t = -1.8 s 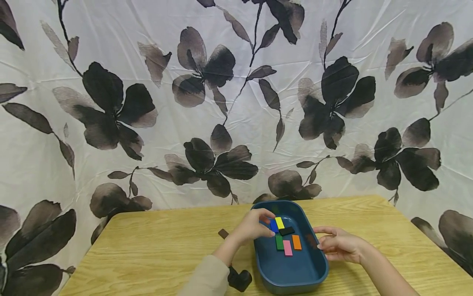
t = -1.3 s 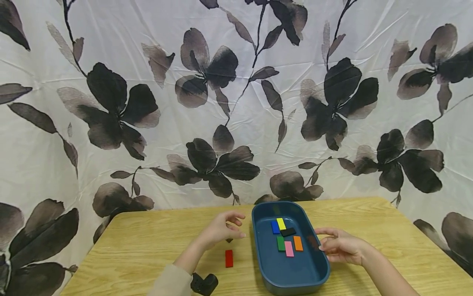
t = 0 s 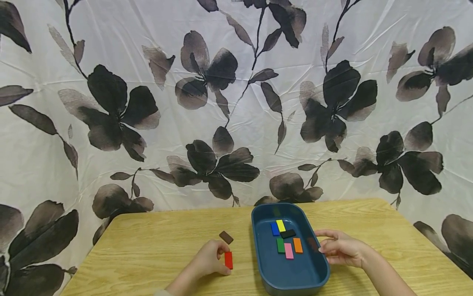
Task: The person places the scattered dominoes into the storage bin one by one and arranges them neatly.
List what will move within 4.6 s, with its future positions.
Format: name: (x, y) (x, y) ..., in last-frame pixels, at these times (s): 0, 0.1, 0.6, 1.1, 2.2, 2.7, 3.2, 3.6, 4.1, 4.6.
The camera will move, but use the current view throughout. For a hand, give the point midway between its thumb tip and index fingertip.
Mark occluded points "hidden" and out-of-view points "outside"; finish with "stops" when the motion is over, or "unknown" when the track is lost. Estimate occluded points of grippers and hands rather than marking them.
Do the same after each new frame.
red domino: (228, 260) (228, 260) (231, 251) (233, 240) (254, 213) (261, 213) (263, 216) (268, 211) (274, 215) (284, 232)
left hand: (224, 260) (225, 261) (227, 252) (228, 240) (248, 212) (256, 213) (257, 214) (262, 209) (269, 214) (279, 230)

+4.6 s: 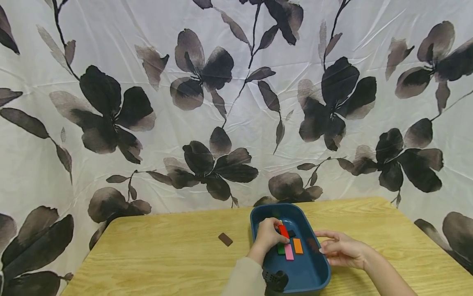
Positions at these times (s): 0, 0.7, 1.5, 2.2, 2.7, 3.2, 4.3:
red domino: (284, 233) (299, 253) (302, 262) stops
left hand: (279, 230) (293, 253) (295, 259) (290, 239) (265, 219) (245, 218) (216, 239)

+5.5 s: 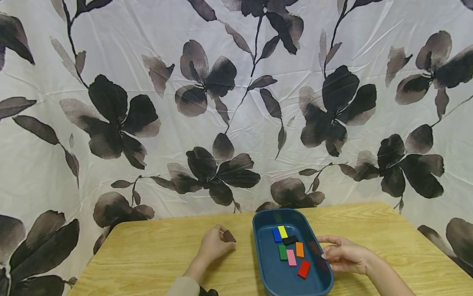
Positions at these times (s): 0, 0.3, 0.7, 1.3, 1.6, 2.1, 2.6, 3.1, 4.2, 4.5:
brown domino: (229, 237) (227, 230) (224, 229) (230, 232) (232, 232) (241, 235) (246, 237) (254, 238) (273, 247) (279, 250)
left hand: (225, 236) (222, 229) (220, 229) (225, 232) (227, 232) (236, 233) (241, 236) (249, 236) (268, 245) (274, 248)

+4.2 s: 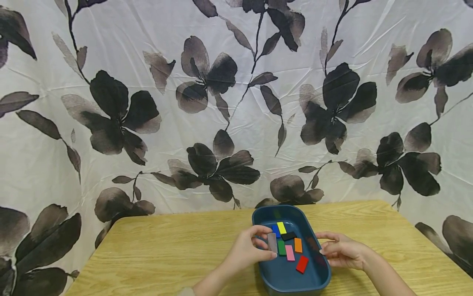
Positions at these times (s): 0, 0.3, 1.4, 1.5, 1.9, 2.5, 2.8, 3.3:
brown domino: (272, 243) (277, 245) (292, 264) stops
left hand: (267, 241) (273, 244) (286, 265) stops

